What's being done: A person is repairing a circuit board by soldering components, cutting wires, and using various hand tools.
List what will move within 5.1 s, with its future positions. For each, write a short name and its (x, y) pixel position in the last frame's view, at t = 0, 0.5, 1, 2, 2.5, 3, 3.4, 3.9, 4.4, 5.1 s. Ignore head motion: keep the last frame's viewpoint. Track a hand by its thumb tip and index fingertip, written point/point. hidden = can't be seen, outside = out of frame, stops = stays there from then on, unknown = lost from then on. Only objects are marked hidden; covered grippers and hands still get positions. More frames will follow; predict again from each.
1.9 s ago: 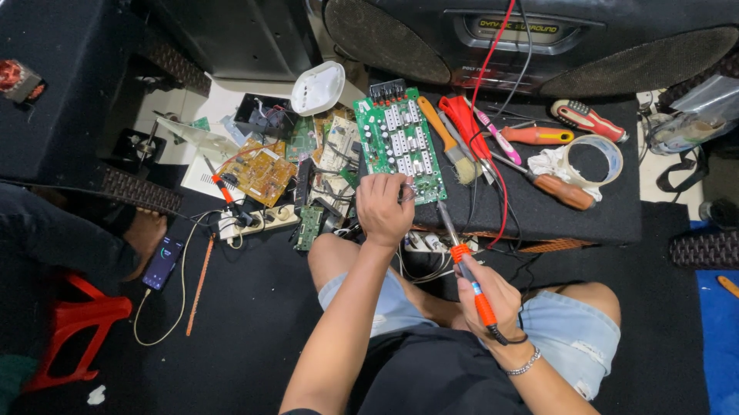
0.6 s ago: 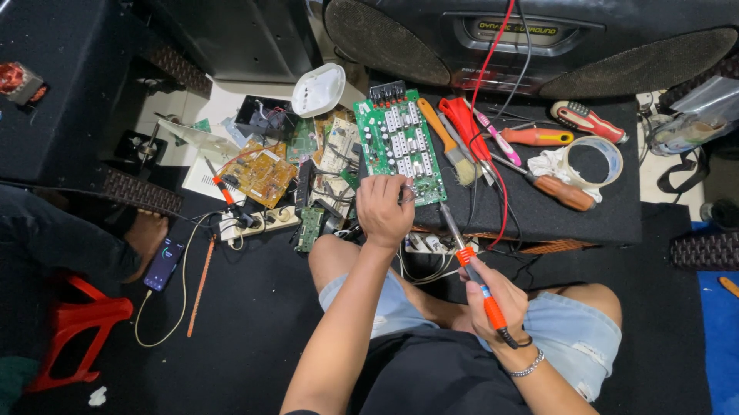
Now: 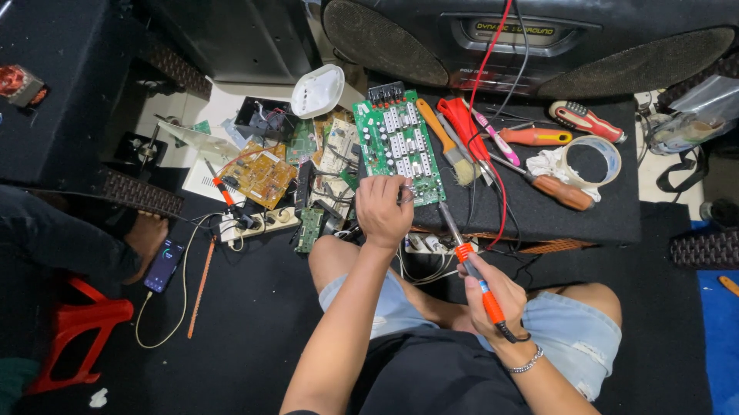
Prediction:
orange and grey soldering iron: (476, 274) (478, 274) (490, 274) (680, 182) (641, 238) (508, 269) (502, 265) (500, 267) (492, 269) (484, 267)
small coil of solder wire: (406, 195) (406, 195) (406, 194) (390, 197) (408, 201) stops
right hand: (468, 278)/(472, 255) (471, 278)/(474, 255) (487, 281)/(491, 256) (686, 171)/(680, 165) (663, 240)/(647, 222) (507, 270)/(503, 251) (502, 265)/(497, 247) (499, 266)/(495, 248) (492, 269)/(490, 252) (483, 270)/(481, 253)

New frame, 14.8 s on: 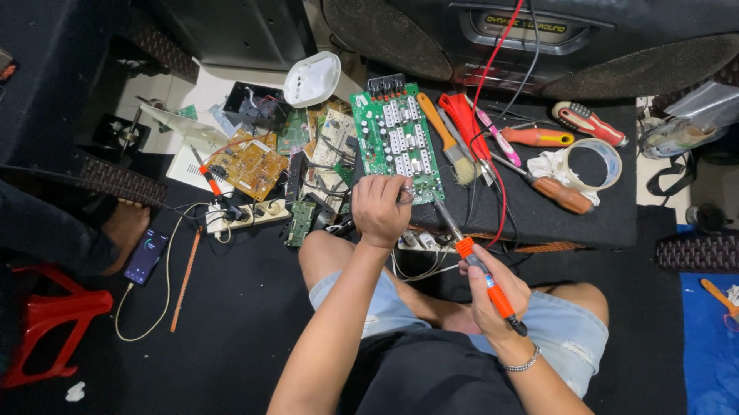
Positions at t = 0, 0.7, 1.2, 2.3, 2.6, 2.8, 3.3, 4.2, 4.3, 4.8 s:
orange and grey soldering iron: (477, 265) (478, 266) (475, 266) (477, 268) (473, 267) (471, 267) (474, 266) (713, 286) outside (602, 182)
small coil of solder wire: (405, 195) (405, 195) (405, 195) (405, 195) (405, 195) (404, 196) (405, 196) (406, 195) (401, 196) (392, 186)
right hand: (475, 265)/(473, 248) (476, 265)/(474, 249) (469, 270)/(475, 248) (471, 270)/(477, 250) (468, 270)/(473, 248) (466, 271)/(471, 249) (469, 269)/(474, 248) (733, 299)/outside outside (622, 185)/(599, 178)

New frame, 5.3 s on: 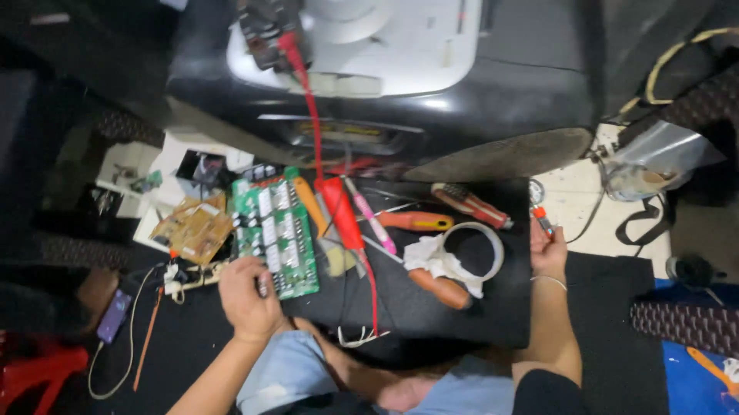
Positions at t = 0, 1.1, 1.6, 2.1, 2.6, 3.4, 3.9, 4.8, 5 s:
red utility knife: (342, 213) (351, 210) (345, 200) (350, 302) (356, 357) (301, 390) (294, 396) (372, 356) (384, 342)
small coil of solder wire: (263, 286) (253, 304) (256, 304) (257, 308) (263, 309) (262, 309) (266, 311) (277, 301) (274, 302)
left hand: (269, 273)/(266, 273) (246, 292)/(255, 287) (251, 290)/(256, 288) (255, 296)/(260, 292) (261, 296)/(263, 291) (260, 299)/(265, 293) (263, 298)/(266, 293) (276, 287)/(271, 291) (275, 288)/(270, 290)
right hand: (561, 227)/(541, 219) (347, 239)/(361, 214) (338, 231)/(353, 215) (308, 301)/(323, 292) (312, 334)/(338, 314) (274, 350)/(282, 347) (272, 352)/(279, 349) (333, 331)/(360, 313) (336, 317)/(363, 293)

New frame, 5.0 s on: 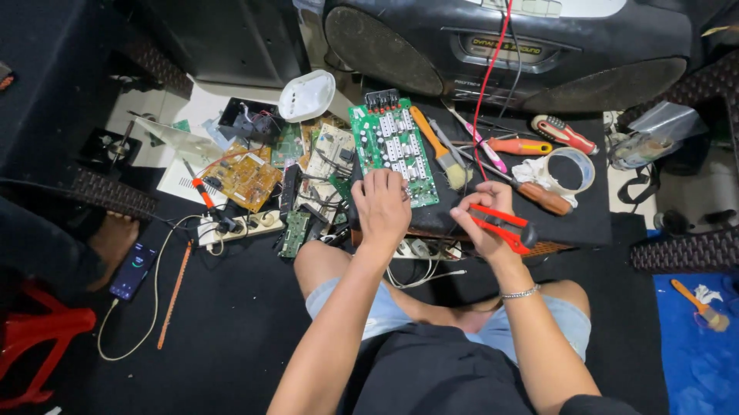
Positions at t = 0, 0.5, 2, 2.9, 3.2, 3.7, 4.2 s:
red utility knife: (500, 227) (486, 236) (465, 239) stops
right hand: (455, 210)/(481, 187) (444, 211)/(446, 196) (434, 205)/(437, 196) stops

